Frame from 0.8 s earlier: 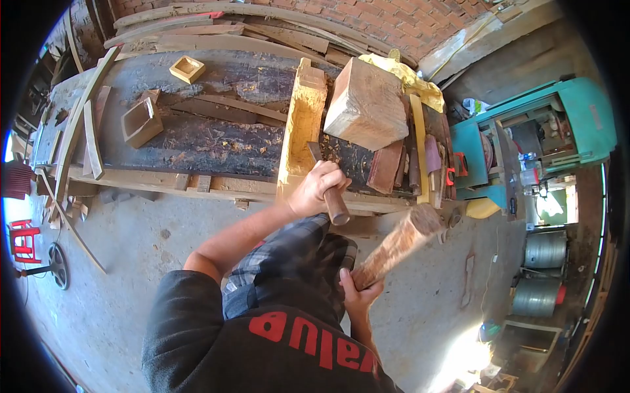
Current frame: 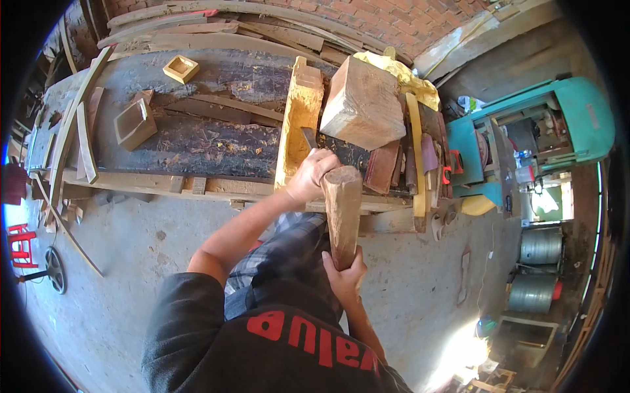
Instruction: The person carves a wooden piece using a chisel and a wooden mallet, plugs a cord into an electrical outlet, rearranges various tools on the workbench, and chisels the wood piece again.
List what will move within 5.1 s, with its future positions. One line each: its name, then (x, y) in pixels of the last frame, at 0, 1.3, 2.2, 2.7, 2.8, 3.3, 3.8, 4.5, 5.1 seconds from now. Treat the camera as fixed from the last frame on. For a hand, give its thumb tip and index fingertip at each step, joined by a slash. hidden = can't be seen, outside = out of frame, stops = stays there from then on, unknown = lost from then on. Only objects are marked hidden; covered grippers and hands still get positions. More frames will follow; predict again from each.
wooden-handled chisel: (319, 163) (329, 173) (328, 191) (321, 187) (323, 187) (318, 178) (329, 164) (330, 190) (326, 175)
wooden club mallet: (343, 218) (407, 272) (398, 250) (403, 241) (407, 280) (344, 226) (372, 224) (387, 246) (356, 224)
left hand: (344, 176)/(333, 174) (344, 179)/(333, 173) (346, 190)/(335, 192) (338, 184)/(327, 186) (340, 191)/(328, 187) (337, 178)/(325, 180) (347, 166)/(336, 164) (349, 190)/(336, 188) (342, 178)/(335, 178)
right hand: (325, 255)/(343, 247) (342, 271)/(356, 263) (351, 280)/(367, 270) (346, 268)/(358, 261) (339, 279)/(354, 269) (324, 263)/(341, 252) (335, 260)/(352, 249) (339, 274)/(356, 265) (333, 261)/(350, 255)

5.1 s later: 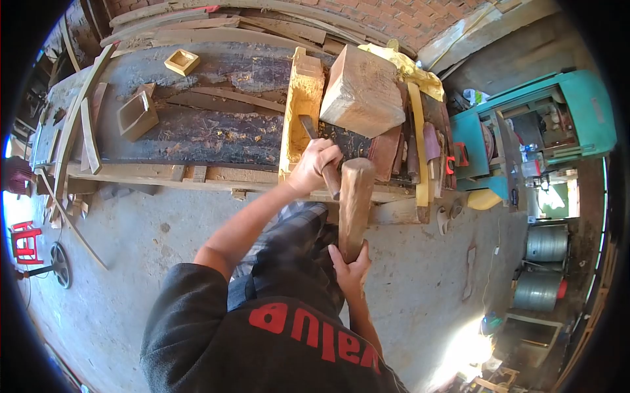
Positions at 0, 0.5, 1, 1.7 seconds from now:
wooden-handled chisel: (323, 159) (326, 179) (321, 167) (318, 145)
wooden club mallet: (354, 210) (403, 287) (352, 210) (352, 193)
left hand: (339, 163)/(331, 162) (347, 181)/(332, 178) (341, 176)/(332, 168) (336, 151)/(328, 144)
right hand: (331, 248)/(349, 242) (340, 280)/(359, 266) (326, 251)/(346, 241) (328, 237)/(347, 228)

